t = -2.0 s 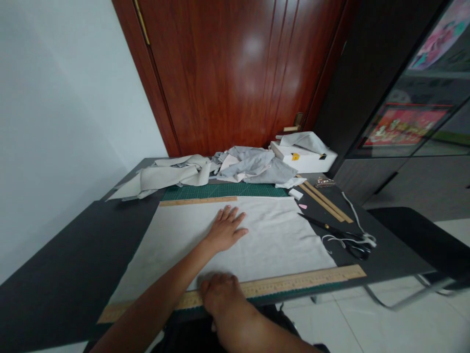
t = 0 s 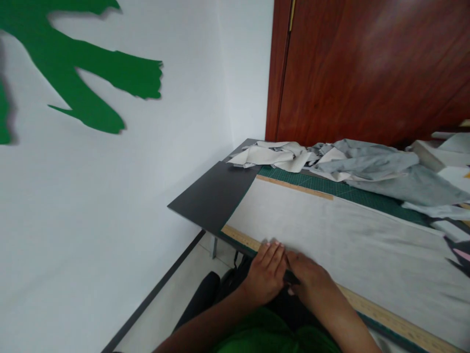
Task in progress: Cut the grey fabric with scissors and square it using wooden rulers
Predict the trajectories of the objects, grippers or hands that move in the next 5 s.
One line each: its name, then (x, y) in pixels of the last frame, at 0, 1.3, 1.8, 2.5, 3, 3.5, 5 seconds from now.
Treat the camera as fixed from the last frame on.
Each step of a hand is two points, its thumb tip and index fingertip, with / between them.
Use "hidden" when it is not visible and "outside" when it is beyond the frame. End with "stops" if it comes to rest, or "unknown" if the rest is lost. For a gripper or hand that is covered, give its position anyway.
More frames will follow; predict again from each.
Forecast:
short wooden ruler: (294, 187) (294, 187) (290, 186) (292, 198) (292, 242) (290, 246) (287, 215)
left hand: (291, 279)/(288, 255) (290, 273)/(292, 258) (284, 267)/(289, 254) (286, 268)/(289, 253) (286, 268)/(289, 253) (288, 268)/(290, 254) (288, 266)/(292, 264)
right hand: (301, 288)/(280, 257) (258, 255)/(248, 241) (289, 196)/(293, 189) (295, 202)/(298, 201) (307, 251)/(309, 254) (306, 258)/(310, 263) (298, 219)/(300, 223)

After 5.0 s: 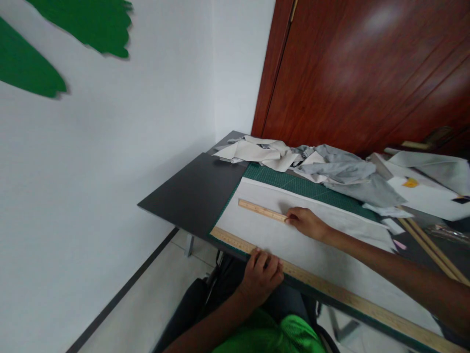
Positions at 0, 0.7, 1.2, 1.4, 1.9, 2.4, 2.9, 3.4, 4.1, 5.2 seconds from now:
short wooden ruler: (276, 216) (275, 226) (279, 232) (280, 232) (281, 216) (282, 208) (279, 190) (278, 185) (278, 185) (281, 187)
right hand: (287, 220)/(288, 223) (289, 225)/(289, 227) (298, 248)/(280, 236) (297, 242)/(280, 234) (296, 223)/(282, 219) (294, 216)/(280, 211) (288, 196)/(276, 192) (275, 191)/(276, 187) (274, 191)/(275, 186) (286, 193)/(278, 189)

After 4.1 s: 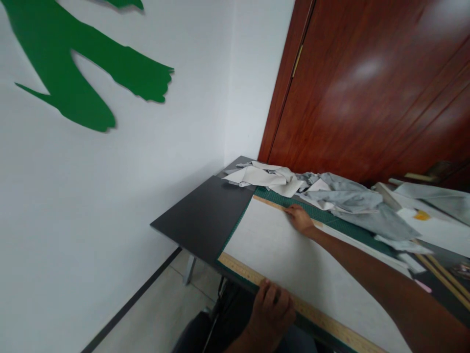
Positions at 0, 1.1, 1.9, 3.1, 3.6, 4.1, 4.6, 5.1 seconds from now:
pink tailor's chalk: (424, 286) (424, 286) (424, 286) (424, 286) (400, 267) (378, 248) (299, 200) (275, 209)
left hand: (290, 303)/(291, 300) (292, 310)/(294, 308) (294, 305)/(294, 306) (280, 297)/(290, 293) (283, 299)/(290, 297) (290, 303)/(291, 302) (290, 303)/(290, 305) (293, 296)/(289, 301)
right hand: (282, 216)/(282, 210) (294, 219)/(286, 213) (293, 219)/(285, 213) (325, 216)/(328, 213) unknown

